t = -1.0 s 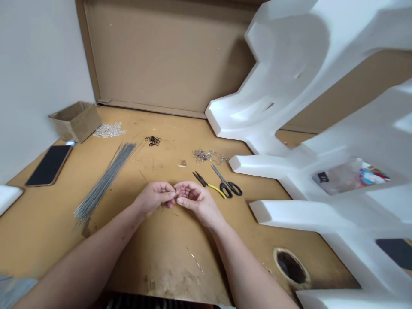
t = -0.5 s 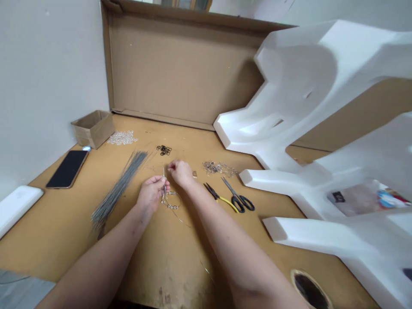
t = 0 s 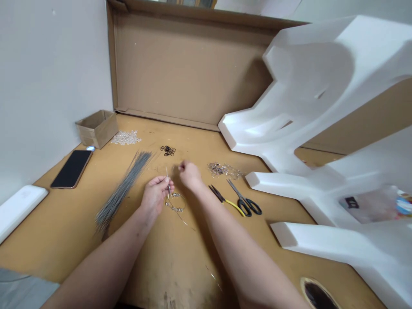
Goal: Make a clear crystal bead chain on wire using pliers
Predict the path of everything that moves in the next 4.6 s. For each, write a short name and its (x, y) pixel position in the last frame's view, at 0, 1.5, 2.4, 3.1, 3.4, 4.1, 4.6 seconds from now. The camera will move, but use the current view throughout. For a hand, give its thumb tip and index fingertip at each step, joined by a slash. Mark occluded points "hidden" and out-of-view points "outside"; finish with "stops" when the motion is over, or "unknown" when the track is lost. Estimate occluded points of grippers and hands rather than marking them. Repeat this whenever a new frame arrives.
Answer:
crystal bead chain on wire: (171, 197) (191, 208) (191, 212) (195, 212) (195, 210) (191, 215) (190, 222)
left hand: (172, 178)/(168, 180) (196, 202)/(194, 204) (192, 212)/(196, 209) (196, 214)/(194, 211) (198, 210)/(195, 210) (199, 211)/(193, 211) (202, 213)/(195, 214)
right hand: (181, 171)/(176, 170) (184, 208)/(191, 216) (190, 212)/(189, 215) (189, 218)/(196, 222) (189, 220)/(193, 222) (197, 210)/(196, 204) (197, 208)/(199, 207)

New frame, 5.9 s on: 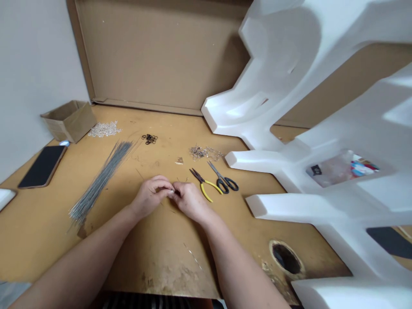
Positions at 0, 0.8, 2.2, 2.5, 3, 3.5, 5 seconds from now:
crystal bead chain on wire: (172, 193) (172, 194) (167, 195) (166, 197) (164, 200) (155, 193) (155, 191)
yellow-handled pliers: (203, 182) (203, 182) (203, 182) (203, 182) (203, 182) (202, 182) (173, 185)
left hand: (172, 190)/(175, 193) (173, 191)/(174, 194) (173, 191)/(170, 191) (174, 191)/(171, 192) (176, 190)/(171, 191) (163, 180)/(159, 179) (161, 177)/(158, 178)
right hand: (170, 193)/(172, 199) (170, 194)/(171, 200) (170, 193)/(173, 190) (170, 188)/(173, 186) (170, 184)/(173, 187) (198, 195)/(206, 194) (179, 189)/(177, 192)

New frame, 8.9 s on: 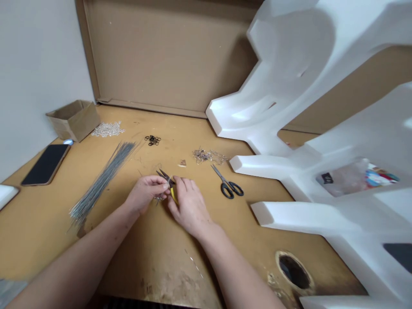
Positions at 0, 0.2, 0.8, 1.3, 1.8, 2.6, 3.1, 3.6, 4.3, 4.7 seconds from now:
yellow-handled pliers: (172, 185) (170, 186) (184, 185) (182, 186) (179, 190) stops
right hand: (170, 195)/(170, 179) (168, 198)/(168, 182) (175, 190)/(179, 195) (173, 190)/(176, 196) (174, 191)/(177, 202) (171, 194)/(173, 203) (169, 192)/(171, 201) (169, 192)/(171, 198) (169, 191)/(170, 198) (169, 192)/(169, 202)

